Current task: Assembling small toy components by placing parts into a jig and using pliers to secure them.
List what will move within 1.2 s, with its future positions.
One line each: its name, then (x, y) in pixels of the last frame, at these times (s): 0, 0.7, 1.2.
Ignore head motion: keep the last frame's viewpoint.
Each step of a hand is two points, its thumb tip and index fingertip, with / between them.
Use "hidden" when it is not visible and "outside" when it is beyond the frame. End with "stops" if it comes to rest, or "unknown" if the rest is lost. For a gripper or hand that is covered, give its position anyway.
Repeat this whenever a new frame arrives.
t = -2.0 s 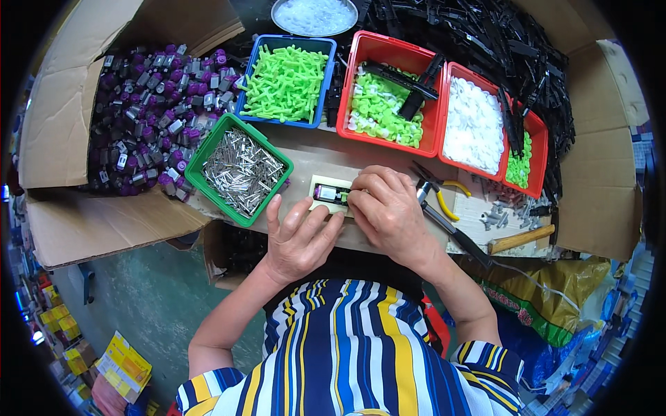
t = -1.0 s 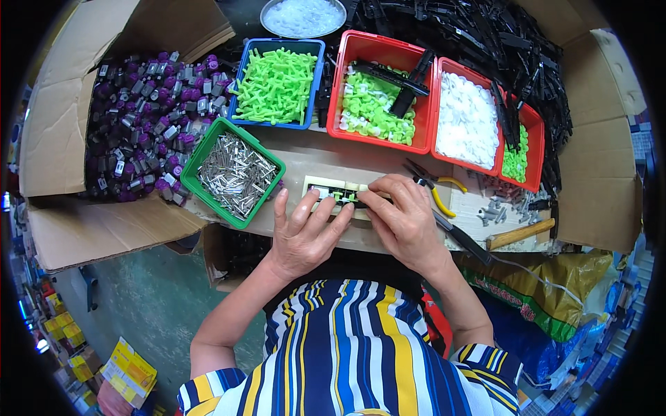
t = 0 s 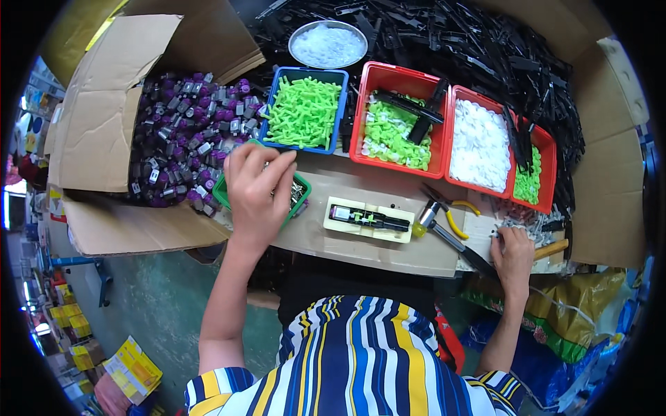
left hand: (292, 172)/(292, 157) (284, 115)/(279, 116) (271, 95)/(282, 105)

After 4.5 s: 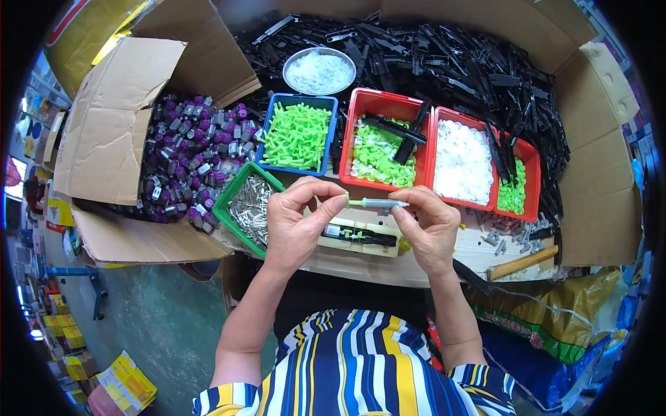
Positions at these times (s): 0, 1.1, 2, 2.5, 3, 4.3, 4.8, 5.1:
green plastic rod: (356, 202) (364, 214) (362, 232) stops
gray plastic tube part: (383, 204) (385, 223) (382, 238) (393, 239) (389, 240) (380, 240) stops
left hand: (345, 200)/(344, 192) (357, 217)/(358, 199) (352, 235)/(352, 225) (345, 240)/(345, 230) (353, 253)/(356, 237) (347, 254)/(356, 239) stops
right hand: (392, 211)/(390, 195) (382, 240)/(385, 217) (388, 253)/(390, 231) (401, 256)/(406, 237) (395, 256)/(398, 237) (393, 253)/(393, 242) stops

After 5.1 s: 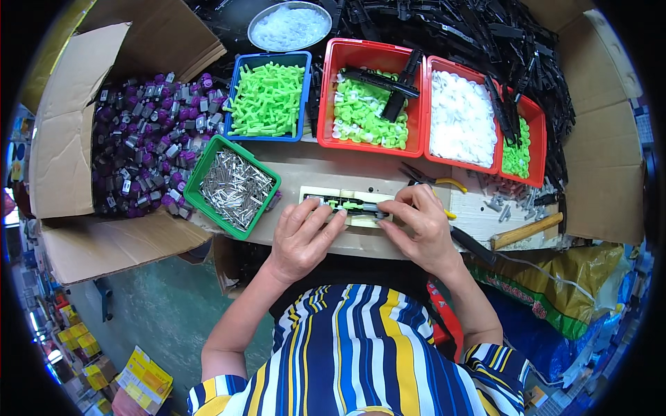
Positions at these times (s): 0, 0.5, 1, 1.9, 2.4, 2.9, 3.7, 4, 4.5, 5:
black plastic cover shell: hidden hidden hidden (499, 157) (385, 253) (369, 245) (343, 205) (347, 204) stops
yellow-tipped mallet: (463, 238) (463, 238) (463, 238) (463, 238) (463, 238) (463, 238) (463, 238) (463, 238) (438, 222) (423, 241)
left hand: (338, 227)/(343, 214) (337, 227)/(341, 215) (320, 229)/(324, 216) (339, 246)/(341, 224) (349, 247)/(355, 244) (347, 253)/(348, 244) (320, 242)/(312, 224) (345, 233)/(343, 214) (342, 221)/(351, 208) (342, 221)/(349, 206)
right hand: (385, 225)/(384, 206) (385, 223)/(382, 209) (458, 190)/(460, 176) (481, 172)/(494, 141) (394, 276)/(404, 242) (385, 259)/(389, 236) (358, 219)/(359, 195) (359, 218)/(359, 194) (447, 235)/(453, 223) (425, 247)/(429, 238)

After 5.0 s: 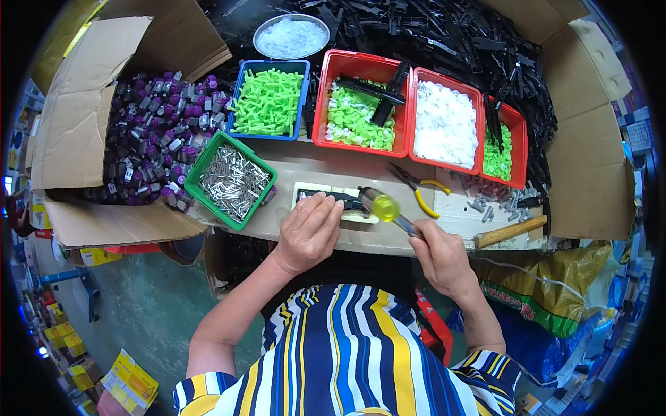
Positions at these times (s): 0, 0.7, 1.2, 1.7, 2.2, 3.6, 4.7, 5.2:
black toy body with motor and gears: (339, 203) (339, 203) (339, 203) (339, 203) (339, 203) (339, 203) (355, 202) (353, 193)
black plastic cover shell: (339, 200) (338, 198) (339, 197) (335, 198) (339, 199) (342, 200) (358, 201) (356, 193)
yellow-tipped mallet: (408, 227) (392, 220) (374, 206) (355, 201) (385, 197) (421, 222) (480, 218) (486, 221)
left hand: (332, 218)/(339, 203) (345, 234)/(348, 213) (345, 229)/(352, 210) (344, 233)/(350, 213) (331, 227)/(337, 206) (332, 223)/(338, 202) (350, 217)/(355, 197) (343, 203)/(352, 185)
right hand: (411, 242)/(415, 234) (400, 234)/(414, 227) (387, 216)/(402, 209) (368, 216)/(385, 206) (392, 212)/(409, 206) (415, 231)/(428, 228) (476, 220)/(489, 225) (424, 207)/(431, 193)

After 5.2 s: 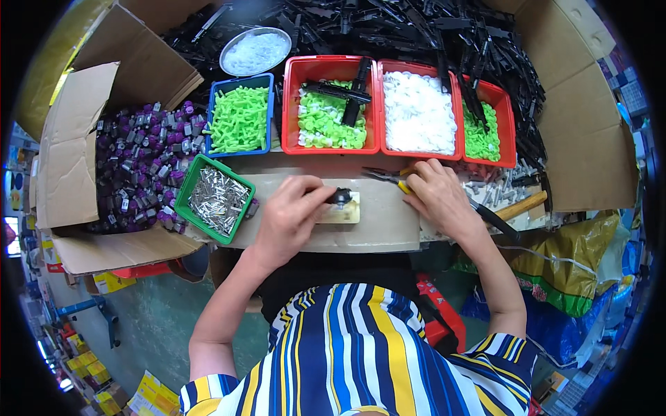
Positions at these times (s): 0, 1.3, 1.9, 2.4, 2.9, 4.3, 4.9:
black toy body with motor and gears: (329, 197) (316, 226) (319, 230) (316, 264) hidden hidden hidden
black plastic cover shell: (332, 196) (316, 225) (316, 227) (311, 264) hidden hidden hidden
yellow-handled pliers: (401, 180) (372, 201) (378, 225) (377, 238) (402, 178) (389, 177) (389, 177)
black plastic base shell: (337, 92) (337, 92) (337, 92) (337, 92) (337, 92) (310, 207) (299, 206)
left hand: (322, 207)/(327, 188) (306, 206)/(324, 199) (331, 233)/(333, 214) (313, 247)/(337, 256) (261, 280)/(253, 269) (265, 238)/(261, 230) (303, 238)/(300, 215)
right hand: (409, 199)/(414, 184) (395, 219)/(376, 204) (392, 232)/(390, 229) (391, 244)/(390, 239) (413, 200)/(408, 180) (359, 214)/(355, 209) (347, 223)/(337, 208)

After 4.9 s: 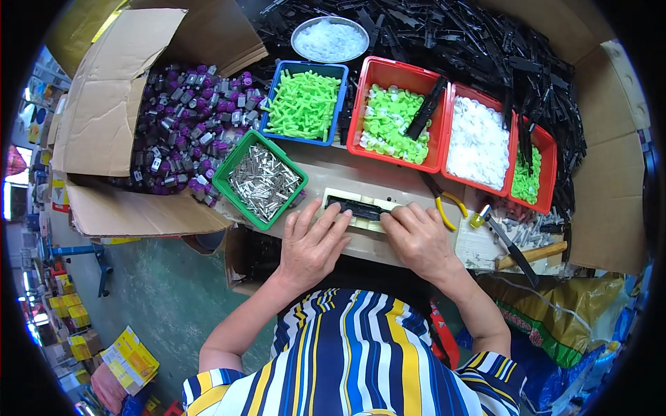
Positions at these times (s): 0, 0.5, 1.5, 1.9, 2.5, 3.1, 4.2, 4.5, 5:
purple and gray toy motor: (299, 198) (310, 208) (339, 232) (340, 224) (344, 228) (340, 204) stops
left hand: (342, 238)/(347, 215) (286, 233)/(284, 218) (325, 226)/(340, 219) (330, 231)/(336, 215) (340, 240)/(339, 206) (313, 226)/(310, 207) (308, 214)/(307, 194) (279, 194)/(277, 186) (274, 182)/(269, 181)
right hand: (389, 233)/(385, 217) (303, 215)/(315, 183) (348, 252)/(350, 220) (351, 238)/(353, 219) (358, 238)/(357, 220) (352, 213)/(356, 198) (369, 151)/(370, 143) (348, 114)/(343, 107) (398, 136)/(396, 131)

